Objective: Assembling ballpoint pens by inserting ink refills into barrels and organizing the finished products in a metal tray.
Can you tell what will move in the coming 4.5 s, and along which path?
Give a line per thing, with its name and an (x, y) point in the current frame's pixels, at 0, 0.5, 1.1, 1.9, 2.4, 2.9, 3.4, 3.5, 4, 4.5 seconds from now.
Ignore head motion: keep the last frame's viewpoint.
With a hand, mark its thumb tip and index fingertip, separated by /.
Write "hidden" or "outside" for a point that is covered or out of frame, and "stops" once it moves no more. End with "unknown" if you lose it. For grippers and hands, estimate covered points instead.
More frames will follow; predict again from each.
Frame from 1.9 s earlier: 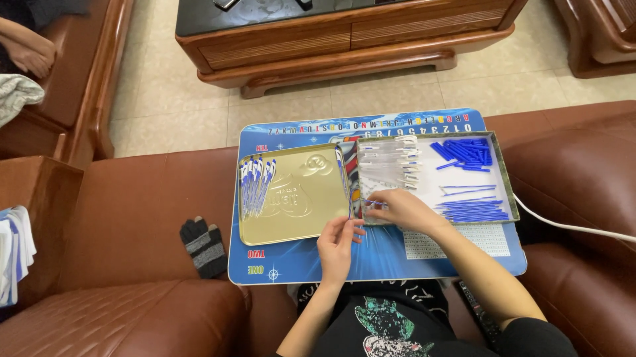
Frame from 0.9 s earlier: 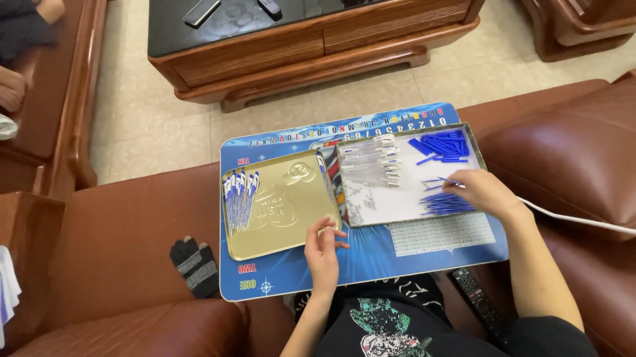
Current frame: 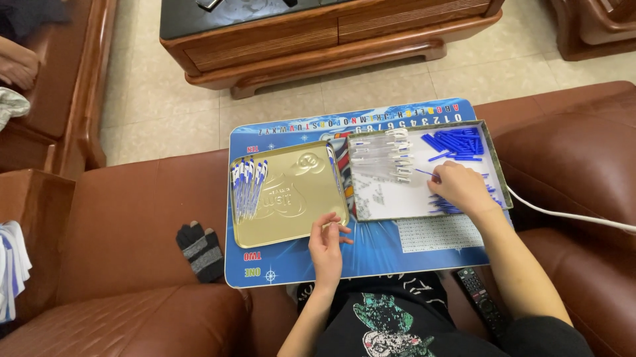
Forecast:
blue ink refill: (429, 174) (419, 172) (458, 173) (456, 176) (458, 170) (449, 182) (438, 200) (423, 210) (411, 222) (397, 236)
clear pen with white clip: hidden hidden hidden hidden hidden (248, 192) (289, 191) (322, 212) (374, 234) (359, 231)
clear pen with white clip: hidden hidden hidden hidden (260, 180) (261, 189) (259, 198) stops
blue pen plunger: hidden hidden hidden hidden hidden hidden (305, 175) (334, 208) (385, 226) (351, 211)
left hand: (333, 225)/(336, 216) (333, 225)/(339, 218) (330, 226)/(337, 220) (324, 221)/(328, 216) (261, 193)/(258, 184) (259, 200)/(253, 189) (274, 219)/(279, 195) (309, 225)/(322, 206) (372, 242)/(375, 236) (362, 233)/(362, 217)
right hand: (430, 185)/(437, 185) (422, 181)/(429, 182) (383, 182)/(383, 183) (453, 188)/(459, 188) (448, 178)/(457, 183) (436, 184)/(435, 184) (421, 203)/(413, 194) (406, 215)/(397, 196) (385, 231)/(370, 216) (383, 233)/(371, 233)

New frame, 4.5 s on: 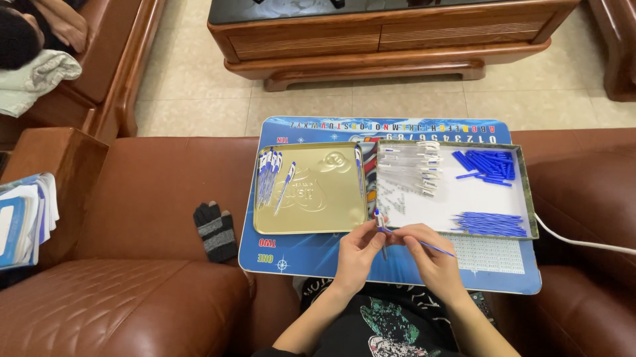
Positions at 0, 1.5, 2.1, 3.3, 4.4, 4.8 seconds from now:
blue ink refill: (422, 243) (414, 254) (427, 247) (490, 157) (492, 155) (461, 226)
clear pen with white clip: (382, 233) (386, 234) (391, 239) (399, 241) (397, 242) (396, 248)
blue pen plunger: (377, 212) (367, 217) (377, 221) (484, 158) hidden hidden
left hand: (384, 235)/(385, 220) (383, 234)/(382, 226) (391, 240)/(386, 229) (399, 249)/(402, 242) (394, 251)/(400, 226) (374, 221)/(376, 213)
right hand: (406, 238)/(394, 236) (396, 244)/(390, 235) (406, 237)/(396, 238) (481, 158)/(479, 157) (485, 152)/(486, 149) (432, 211)/(424, 203)

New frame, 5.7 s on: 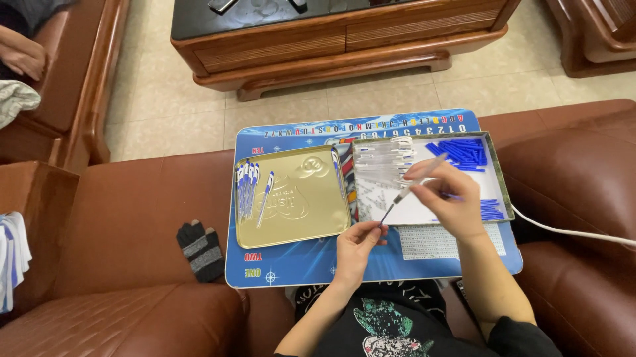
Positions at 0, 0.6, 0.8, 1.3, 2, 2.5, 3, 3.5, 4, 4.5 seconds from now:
blue ink refill: hidden hidden hidden hidden hidden hidden (458, 181) (389, 153) (398, 157) (412, 191)
clear pen with white clip: (419, 178) (388, 194) (381, 190) (369, 208) hidden hidden hidden hidden hidden hidden
blue ink refill: (388, 212) (370, 218) (362, 219) (329, 212) (406, 220) (466, 202) hidden hidden hidden hidden
left hand: (380, 230)/(381, 223) (368, 228)/(370, 222) (360, 233)/(361, 228) (340, 231)/(342, 225) (374, 232)/(375, 223) (348, 230)/(356, 227) (343, 230)/(352, 226) (330, 228)/(337, 224) (273, 201)/(270, 194) (268, 203)/(265, 197)
right hand: (409, 184)/(410, 175) (377, 207)/(375, 201) (386, 198)/(382, 189) (363, 221)/(372, 216) (388, 216)/(383, 209) (471, 210)/(476, 213) (454, 183)/(449, 161) (400, 157)/(395, 151) (398, 162)/(395, 155) (403, 189)/(399, 182)

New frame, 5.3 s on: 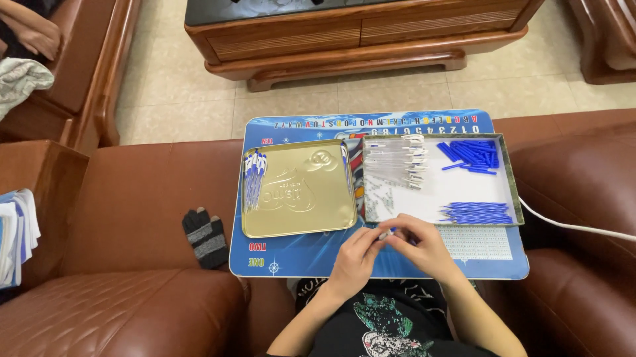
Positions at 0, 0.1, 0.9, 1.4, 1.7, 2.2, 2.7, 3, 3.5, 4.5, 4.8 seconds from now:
blue ink refill: (412, 221) (411, 225) (409, 244) (398, 258) (402, 259) (404, 254) (414, 243) (423, 238) (430, 202) (439, 154) (437, 151)
clear pen with white clip: (384, 235) (380, 233) (369, 235) (369, 230) (371, 229) (372, 230) (379, 238) (379, 240) (391, 243) (389, 240) (387, 238)
blue pen plunger: (369, 217) (386, 227) (344, 212) (346, 220) (349, 219) (354, 222) (362, 226) (364, 226) (402, 241) (447, 154) (445, 148)
left hand: (382, 241)/(387, 229) (380, 240)/(386, 232) (362, 226)/(364, 222) (367, 225)/(364, 224) (370, 224)/(368, 225) (372, 228)/(370, 227) (380, 234)/(372, 230) (383, 238)/(374, 233) (398, 248)/(394, 241) (391, 248)/(391, 241) (388, 247)/(389, 236)
right hand: (390, 233)/(380, 229) (402, 230)/(384, 221) (388, 240)/(378, 235) (377, 241)/(370, 235) (380, 239)/(373, 233) (380, 236)/(375, 232) (390, 236)/(380, 236) (406, 232)/(393, 235) (400, 242)/(394, 239) (445, 158)/(446, 155) (447, 153)/(450, 157)

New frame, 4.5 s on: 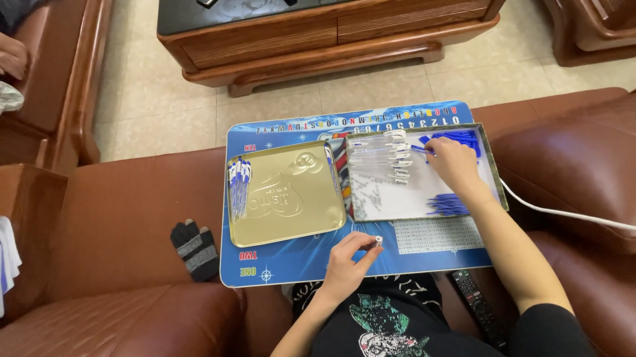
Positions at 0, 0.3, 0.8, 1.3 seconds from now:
blue ink refill: (421, 150) (419, 146) (413, 216) hidden
clear pen with white clip: (378, 241) (375, 240) (378, 248) (377, 203)
left hand: (380, 249)/(380, 242) (377, 249)/(377, 237) (349, 227)/(349, 224) (367, 232)/(371, 224)
right hand: (428, 153)/(428, 150) (430, 148)/(432, 151) (392, 214)/(385, 207) (375, 212)/(369, 204)

